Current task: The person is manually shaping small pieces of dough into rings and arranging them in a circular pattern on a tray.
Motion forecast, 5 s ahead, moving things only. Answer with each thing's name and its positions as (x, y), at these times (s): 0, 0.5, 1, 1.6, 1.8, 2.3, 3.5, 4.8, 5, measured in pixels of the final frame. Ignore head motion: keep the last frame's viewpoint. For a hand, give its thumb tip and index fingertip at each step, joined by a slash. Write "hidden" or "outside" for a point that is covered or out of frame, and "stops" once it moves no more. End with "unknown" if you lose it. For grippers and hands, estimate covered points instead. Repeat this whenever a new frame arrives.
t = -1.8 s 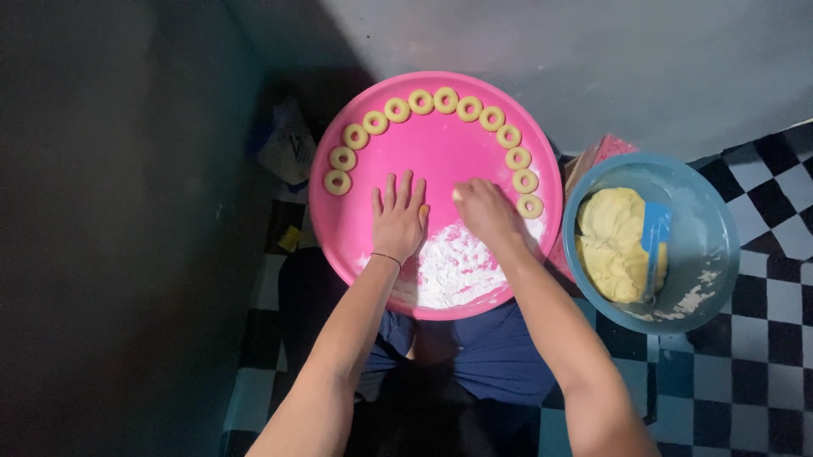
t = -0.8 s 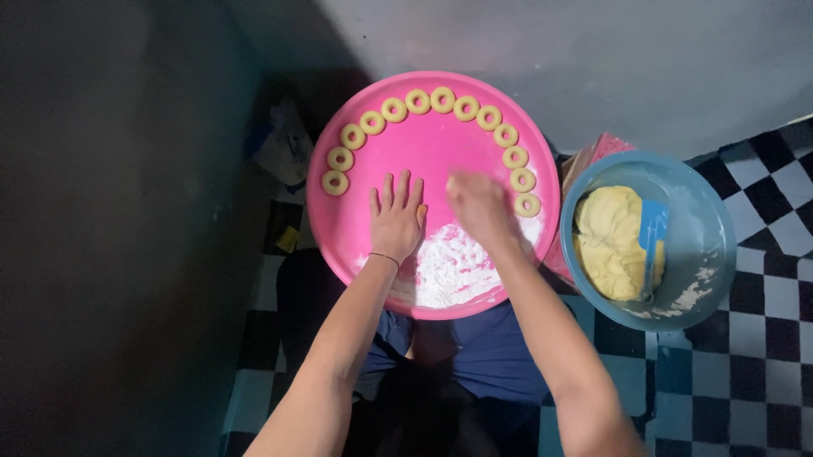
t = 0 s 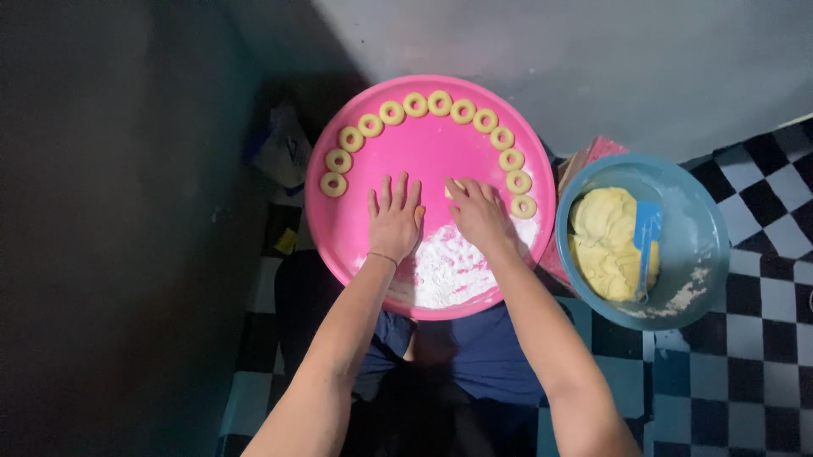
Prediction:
left hand: (421, 206)/(418, 182) (318, 214)/(314, 214) (372, 276)/(363, 256) (330, 256)/(329, 252) (290, 222)/(277, 205) (413, 212)/(409, 187) unknown
right hand: (453, 197)/(451, 173) (454, 205)/(452, 174) (453, 183)/(455, 163) (456, 189)/(461, 171) (453, 194)/(453, 175) (452, 195)/(452, 182) (442, 199)/(445, 172) (447, 209)/(434, 198) (459, 183)/(450, 179)

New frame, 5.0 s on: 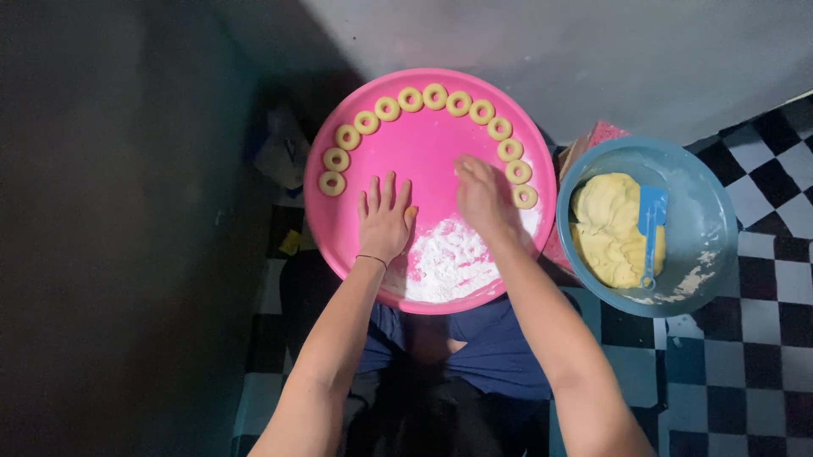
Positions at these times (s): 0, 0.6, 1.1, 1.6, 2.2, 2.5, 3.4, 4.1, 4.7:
small yellow dough ball: (460, 171) (444, 193) (442, 192) (437, 190) (451, 186) (449, 185) (443, 183) (448, 187) (449, 196)
right hand: (457, 175)/(449, 171) (447, 206)/(432, 187) (437, 202)/(431, 186) (436, 205)/(426, 186) (446, 193)/(446, 177) (430, 186)/(431, 167) (433, 185)/(441, 164) (446, 201)/(437, 186) (448, 202)/(446, 183)

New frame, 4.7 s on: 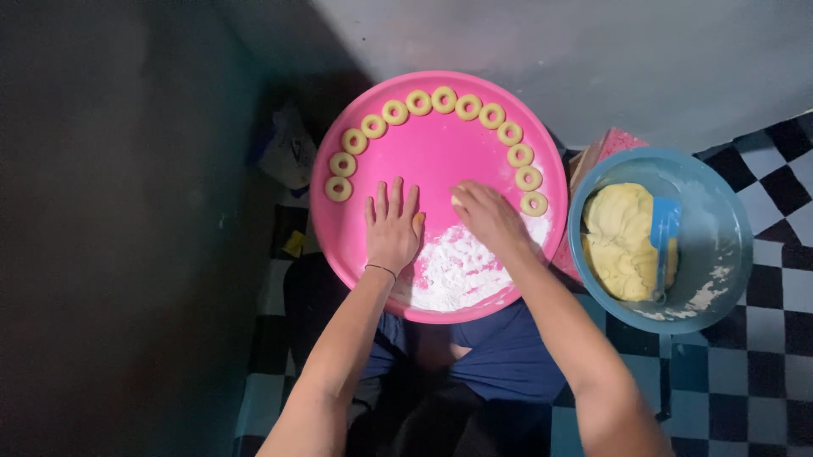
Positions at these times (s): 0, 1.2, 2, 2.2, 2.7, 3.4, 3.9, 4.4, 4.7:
small yellow dough ball: (457, 201) hidden (458, 194) (459, 187) (466, 186) (461, 186) (457, 186) stops
right hand: (457, 207)/(454, 188) (444, 190)/(447, 173) (452, 212)/(447, 195) (450, 190)/(460, 170) (459, 188)/(464, 171) (443, 192)/(447, 177) (447, 189)/(455, 171) (446, 188)/(454, 167) (440, 211)/(433, 194)

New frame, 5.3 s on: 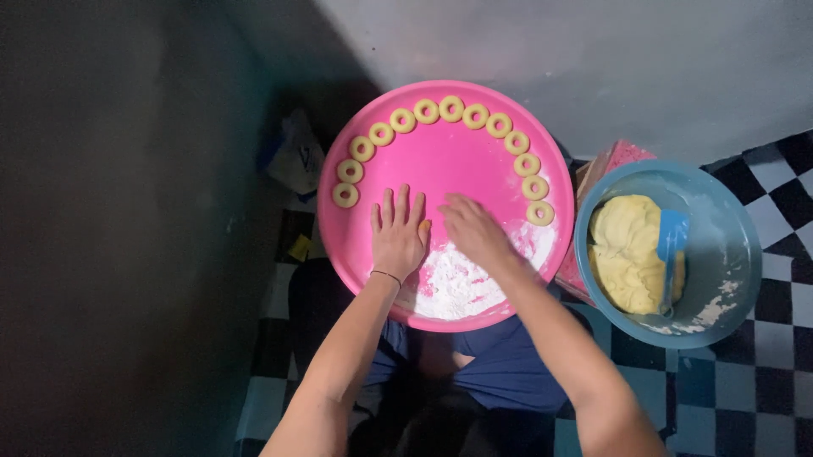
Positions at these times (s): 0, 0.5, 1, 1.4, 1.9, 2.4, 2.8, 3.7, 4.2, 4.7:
right hand: (446, 219)/(442, 205) (447, 221)/(440, 207) (440, 217)/(433, 201) (441, 192)/(444, 174) (450, 191)/(457, 172) (453, 196)/(462, 177) (455, 221)/(452, 206) (445, 210)/(447, 190) (446, 200)/(451, 179) (450, 200)/(461, 179)

